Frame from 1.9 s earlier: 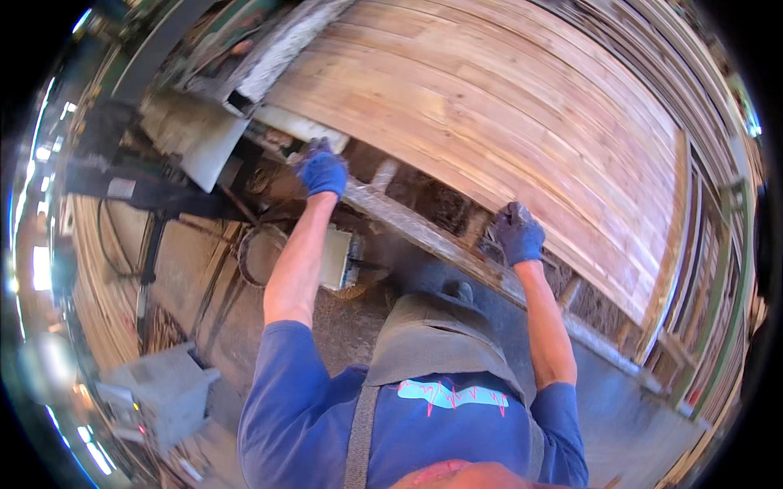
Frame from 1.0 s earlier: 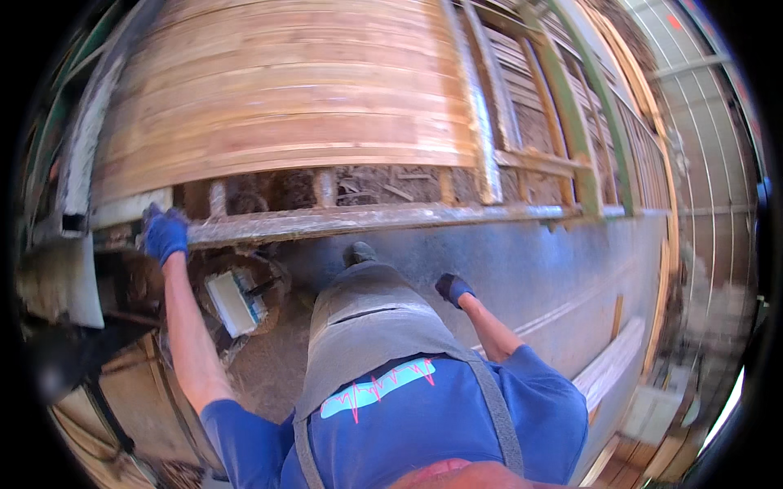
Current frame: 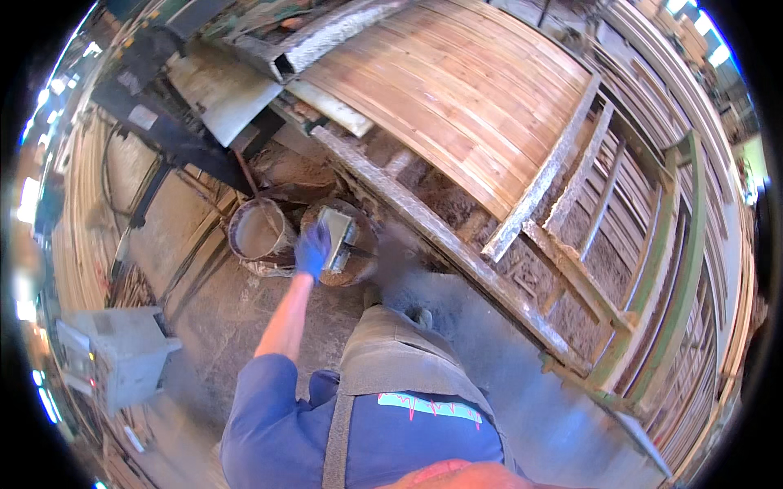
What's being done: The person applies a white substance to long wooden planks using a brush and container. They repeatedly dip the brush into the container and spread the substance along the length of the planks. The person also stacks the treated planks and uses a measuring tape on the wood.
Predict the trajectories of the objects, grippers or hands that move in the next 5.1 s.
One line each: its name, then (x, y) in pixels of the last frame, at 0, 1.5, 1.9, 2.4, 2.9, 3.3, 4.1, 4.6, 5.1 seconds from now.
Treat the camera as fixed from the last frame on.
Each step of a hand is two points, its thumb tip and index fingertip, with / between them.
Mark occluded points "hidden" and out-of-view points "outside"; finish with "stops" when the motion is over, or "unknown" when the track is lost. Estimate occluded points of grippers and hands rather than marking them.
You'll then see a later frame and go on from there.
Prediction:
left hand: (323, 229)/(318, 226) (329, 437)/(334, 432) (319, 450)/(326, 445) (298, 450)/(306, 446) (281, 449)/(288, 446) (240, 456)/(244, 451) (240, 475)/(240, 470) outside outside
right hand: (467, 388)/(466, 389) (457, 363)/(457, 366) (429, 377)/(428, 376) (374, 355)/(376, 354) (314, 333)/(319, 332) (271, 345)/(274, 347) (157, 403)/(159, 402) (163, 427)/(165, 425) (155, 443)/(157, 442)

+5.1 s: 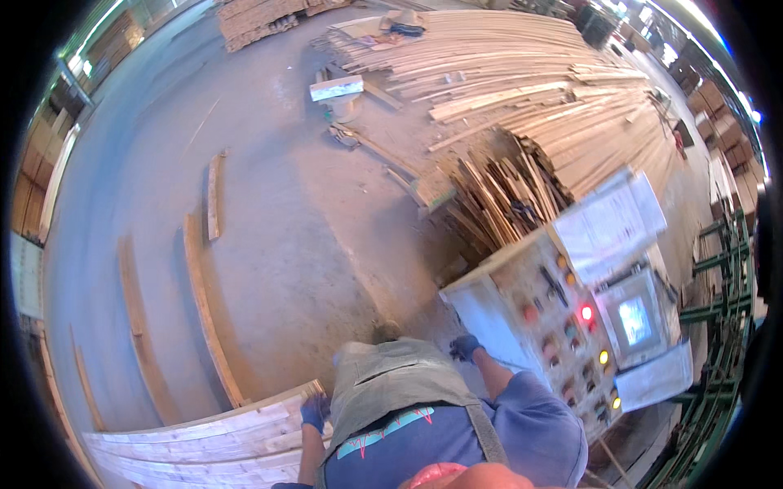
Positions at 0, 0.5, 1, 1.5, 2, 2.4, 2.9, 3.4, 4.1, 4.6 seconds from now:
left hand: (326, 397)/(322, 394) (261, 294)/(267, 297) (232, 176)/(238, 181) (223, 133)/(226, 137) (242, 65)/(243, 71) (235, 83)/(235, 87) (267, 43)/(267, 49) (273, 44)/(273, 50) (270, 53)/(271, 58) (286, 41)/(285, 46)
right hand: (448, 351)/(448, 352) (387, 245)/(389, 250) (354, 154)/(353, 158) (314, 115)/(313, 119) (294, 99)/(291, 102) (304, 79)/(303, 82) (285, 70)/(284, 72) (284, 65)/(282, 67) (309, 55)/(311, 58) (306, 67)/(305, 68)

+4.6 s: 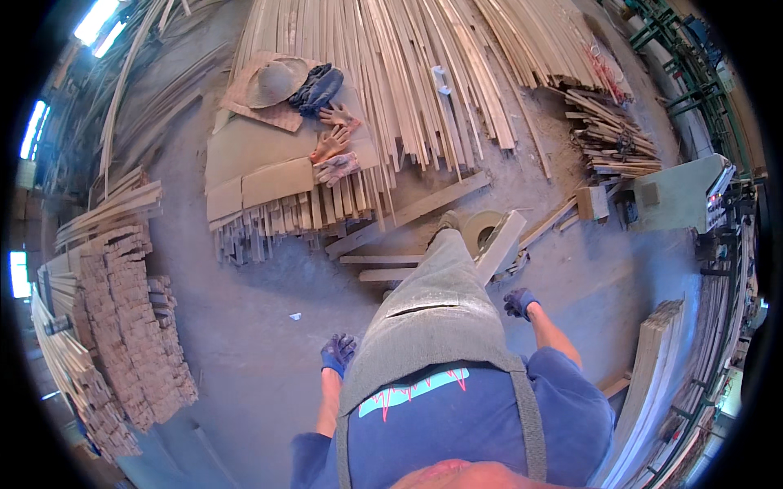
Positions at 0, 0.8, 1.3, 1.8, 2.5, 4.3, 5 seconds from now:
long thin wooden strip: hidden hidden (380, 132) (380, 132) (382, 117) (381, 96) (383, 90)
left hand: (337, 335)/(345, 335) (359, 231)/(361, 241) (399, 153)/(393, 162) (388, 155)/(376, 160) (390, 147)/(383, 155) (373, 148)/(369, 151) (398, 137)/(392, 139)
right hand: (504, 302)/(504, 304) (485, 190)/(483, 195) (428, 173)/(426, 180) (394, 178)/(395, 182) (399, 164)/(401, 167) (398, 160)/(397, 163) (403, 154)/(398, 156)

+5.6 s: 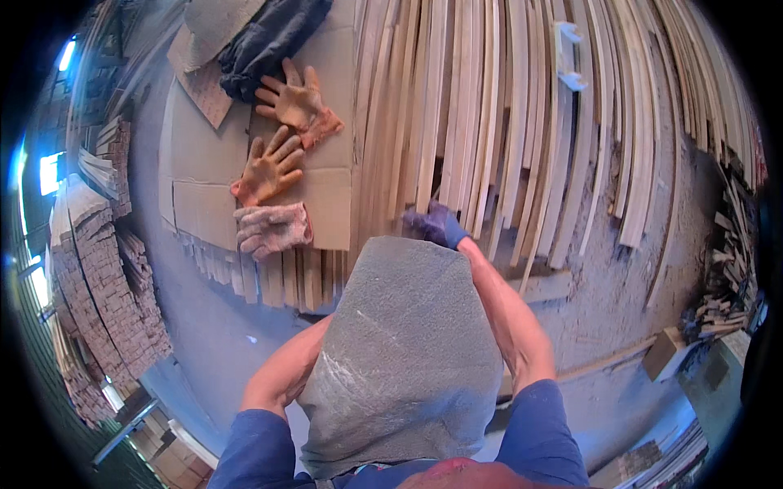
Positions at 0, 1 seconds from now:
long thin wooden strip: (433, 98) (431, 199)
left hand: (409, 277)/(406, 275) (398, 304)/(385, 306)
right hand: (406, 212)/(413, 216) (417, 284)/(409, 282)

